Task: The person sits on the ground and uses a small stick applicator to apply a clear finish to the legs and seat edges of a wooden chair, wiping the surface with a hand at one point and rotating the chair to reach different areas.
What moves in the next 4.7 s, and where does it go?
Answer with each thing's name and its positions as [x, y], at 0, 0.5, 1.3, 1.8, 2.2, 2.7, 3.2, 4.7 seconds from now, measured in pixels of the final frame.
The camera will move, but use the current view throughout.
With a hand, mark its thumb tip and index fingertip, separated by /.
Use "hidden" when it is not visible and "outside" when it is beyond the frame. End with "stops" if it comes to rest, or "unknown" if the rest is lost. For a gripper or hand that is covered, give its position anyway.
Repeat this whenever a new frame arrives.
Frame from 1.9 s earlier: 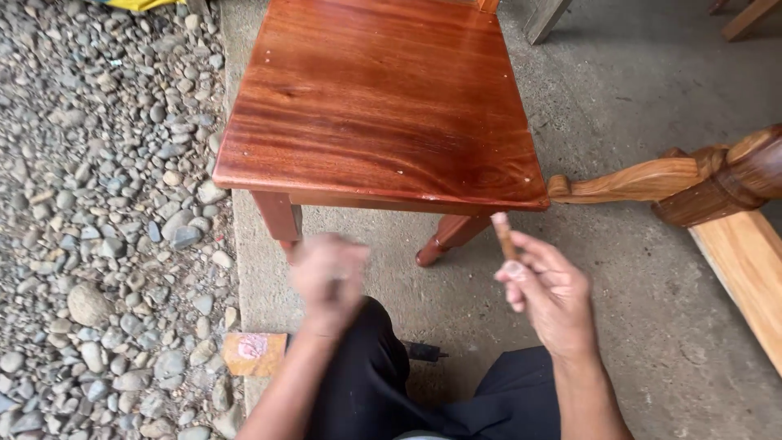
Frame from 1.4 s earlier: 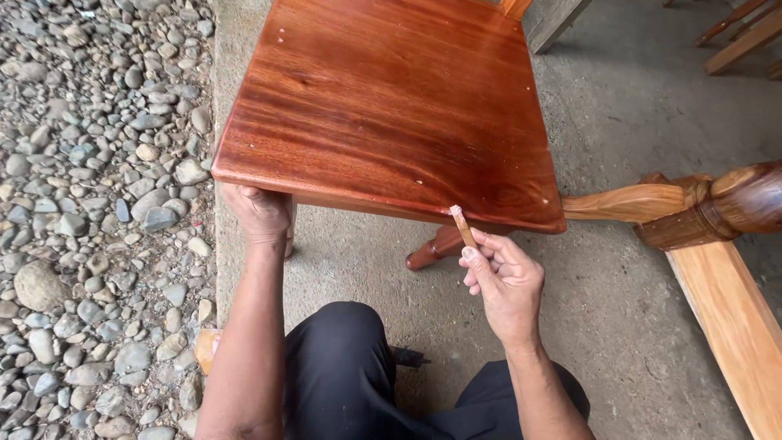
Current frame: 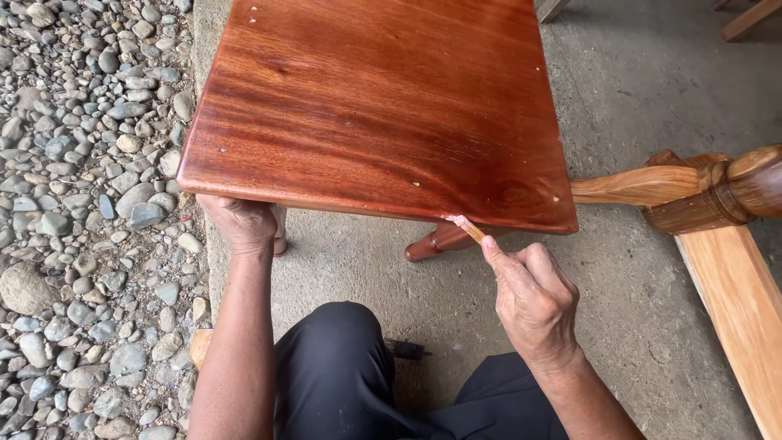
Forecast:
left hand: [224, 203]/[237, 159] [226, 200]/[255, 173] [228, 203]/[255, 170] [219, 209]/[213, 162] [221, 204]/[230, 166] [221, 195]/[241, 173] [233, 183]/[242, 168] [225, 187]/[243, 166]
right hand: [492, 256]/[489, 243] [492, 268]/[490, 245] [483, 248]/[483, 238] [502, 252]/[487, 237] [509, 255]/[500, 239] [509, 251]/[502, 242] [498, 246]/[481, 238] [497, 259]/[485, 234]

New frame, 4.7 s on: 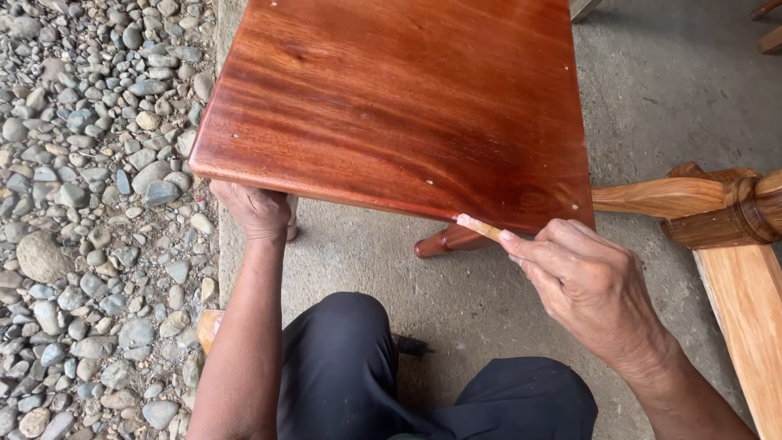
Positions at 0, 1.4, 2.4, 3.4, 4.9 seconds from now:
reddish-brown wooden chair: [403, 71] [404, 73] [403, 73] [401, 73] [447, 56]
small wooden applicator stick: [496, 235] [492, 240] [528, 229] [526, 234] [611, 133]
left hand: [244, 170]/[261, 150] [251, 168]/[264, 155] [246, 167]/[261, 150] [243, 167]/[261, 154] [438, 232]/[396, 153]
right hand: [516, 262]/[505, 236] [507, 258]/[497, 239] [530, 257]/[525, 237] [527, 260]/[527, 245] [611, 146]/[634, 125]

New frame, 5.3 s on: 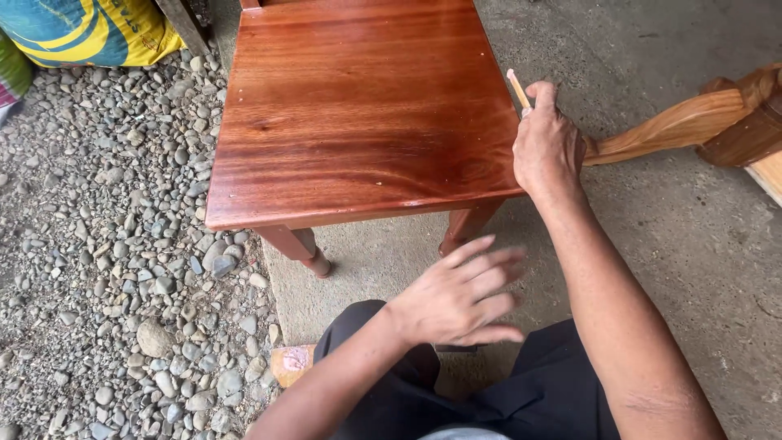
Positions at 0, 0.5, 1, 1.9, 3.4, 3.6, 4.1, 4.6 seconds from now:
small wooden applicator stick: [524, 101] [528, 99] [532, 102] [521, 104] [525, 103] [531, 93] [547, 90] [587, 181]
left hand: [489, 304]/[509, 268] [432, 206]/[355, 104] [401, 224]/[367, 138] [441, 281]/[461, 241] [465, 211]/[462, 171] [489, 216]/[499, 172] [167, 222]/[182, 216] [263, 260]/[238, 226]
right hand: [527, 111]/[536, 89] [530, 108]/[540, 90] [534, 113]/[541, 99] [525, 112]/[530, 100] [527, 115]/[530, 103] [535, 103]/[538, 91] [557, 110]/[560, 95] [592, 172]/[590, 166]

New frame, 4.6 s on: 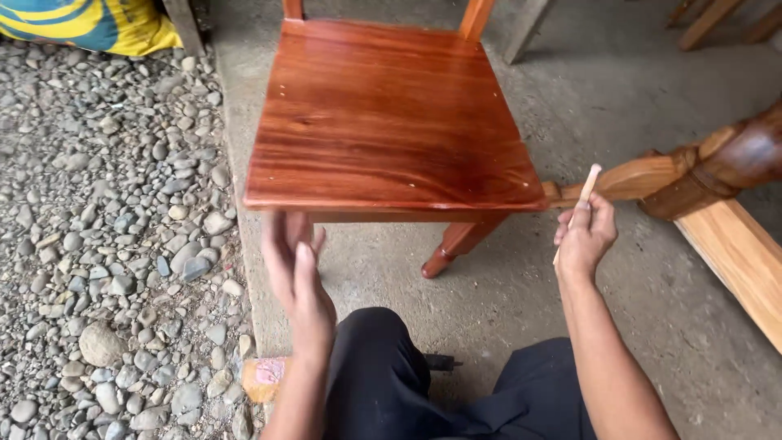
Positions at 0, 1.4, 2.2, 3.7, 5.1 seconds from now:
reddish-brown wooden chair: [389, 110] [389, 110] [339, 124] [333, 137] [387, 146]
small wooden applicator stick: [579, 208] [630, 296] [562, 204] [567, 230] [558, 201]
left hand: [309, 244]/[279, 213] [325, 230]/[306, 225] [223, 229]/[186, 224] [229, 215]/[230, 208] [229, 197]/[235, 195]
right hand: [584, 200]/[582, 195] [642, 288]/[624, 275] [537, 209]/[543, 212] [571, 242]/[571, 212] [526, 194]/[539, 213]

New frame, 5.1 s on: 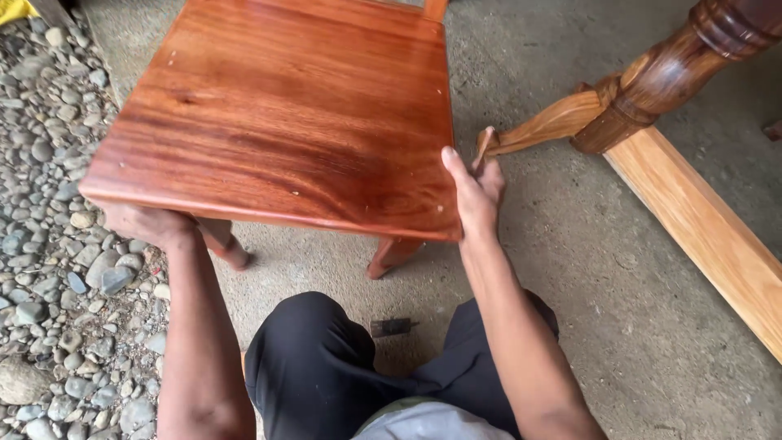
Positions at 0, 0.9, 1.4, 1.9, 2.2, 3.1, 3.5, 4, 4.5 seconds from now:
reddish-brown wooden chair: [299, 108] [336, 119] [336, 119] [336, 119] [336, 119] [309, 119] [310, 126] stops
small wooden applicator stick: [480, 154] [548, 275] [545, 274] [544, 276] [499, 279] [422, 266] [413, 265] [416, 263] [424, 262]
left hand: [118, 185]/[129, 181] [404, 314]/[385, 266] [436, 295]/[441, 238] [295, 239]/[291, 234] [136, 230]/[181, 234] [186, 177]/[196, 185] [193, 177]/[201, 182] [198, 173]/[206, 181] [199, 177]/[207, 183]
right hand: [447, 150]/[464, 169] [554, 256]/[546, 260] [546, 258]/[542, 259] [552, 262]/[536, 253] [506, 280]/[496, 264] [429, 275]/[419, 256] [427, 280]/[412, 260] [431, 279]/[411, 253] [442, 283]/[422, 258]

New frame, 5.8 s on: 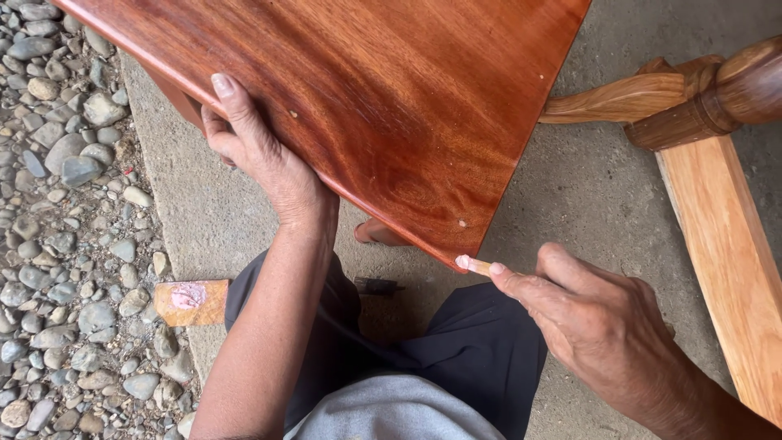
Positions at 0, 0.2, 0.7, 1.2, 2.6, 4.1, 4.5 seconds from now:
small wooden applicator stick: [494, 270] [495, 269] [493, 268] [526, 280] [504, 277] [494, 277] [497, 274]
right hand: [521, 304]/[499, 266] [517, 302]/[499, 265] [512, 297]/[492, 263] [544, 291]/[536, 255] [523, 291]/[504, 264] [516, 303]/[496, 268] [537, 309]/[504, 268]

